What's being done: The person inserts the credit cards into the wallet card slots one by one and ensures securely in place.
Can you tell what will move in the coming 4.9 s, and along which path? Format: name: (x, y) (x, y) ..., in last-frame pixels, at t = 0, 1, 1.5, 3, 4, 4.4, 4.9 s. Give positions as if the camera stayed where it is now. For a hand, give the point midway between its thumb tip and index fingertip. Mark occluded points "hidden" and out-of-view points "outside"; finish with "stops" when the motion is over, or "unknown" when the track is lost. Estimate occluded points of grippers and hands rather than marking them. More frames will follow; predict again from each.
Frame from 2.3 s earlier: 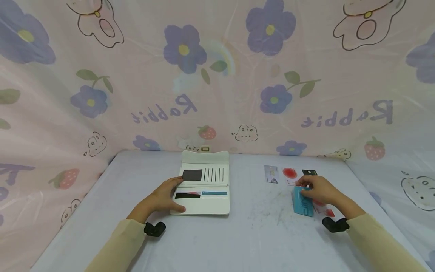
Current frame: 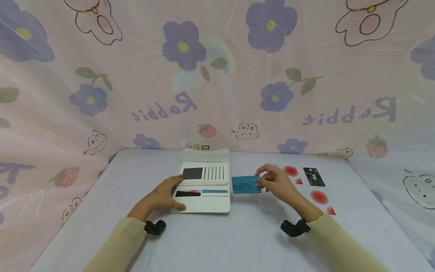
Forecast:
blue VIP card: (246, 184) (221, 181) (219, 182) (217, 185) (216, 189) stops
right hand: (259, 179) (234, 184) (232, 185) (230, 187) stops

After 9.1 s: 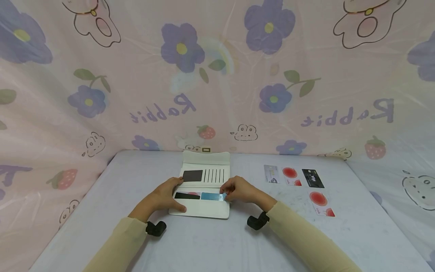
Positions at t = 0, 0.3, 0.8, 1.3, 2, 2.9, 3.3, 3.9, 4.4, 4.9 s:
right hand: (225, 199) (225, 199) (225, 200) (231, 194) (254, 181) (269, 175) (269, 174) (268, 174) (268, 172) (271, 166)

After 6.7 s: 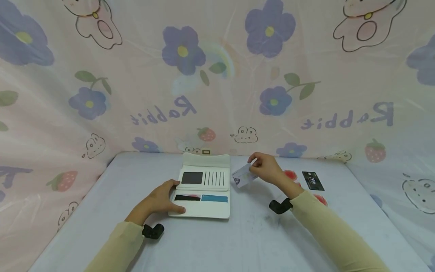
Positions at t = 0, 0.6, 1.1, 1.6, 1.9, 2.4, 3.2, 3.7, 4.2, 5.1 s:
pale lavender card: (244, 175) (232, 176) (222, 175) (218, 177) (217, 179) (216, 179) (215, 179) (215, 179) (214, 179) (209, 179)
right hand: (253, 167) (243, 169) (233, 172) (228, 174) (227, 176) (226, 176) (223, 175) (223, 181) (225, 180) (221, 180)

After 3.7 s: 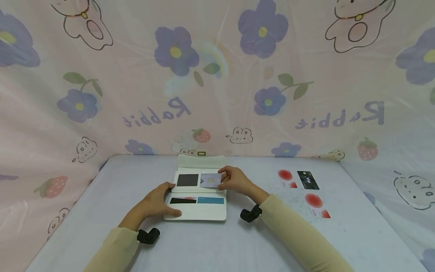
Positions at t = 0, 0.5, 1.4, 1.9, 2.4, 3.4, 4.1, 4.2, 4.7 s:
pale lavender card: (211, 181) (210, 180) (205, 180) (202, 180) (198, 180) (194, 180) stops
right hand: (219, 182) (221, 181) (217, 181) (213, 181) (210, 181) (205, 182) stops

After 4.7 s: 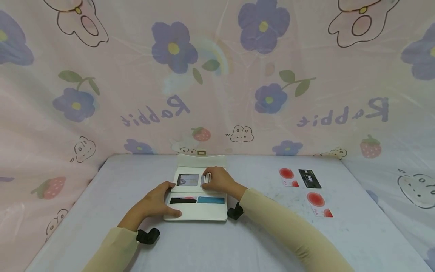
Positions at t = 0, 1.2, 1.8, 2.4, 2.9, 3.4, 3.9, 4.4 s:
right hand: (204, 183) (203, 183) (205, 181) (210, 181) (221, 181) (241, 180) (263, 179) (282, 186)

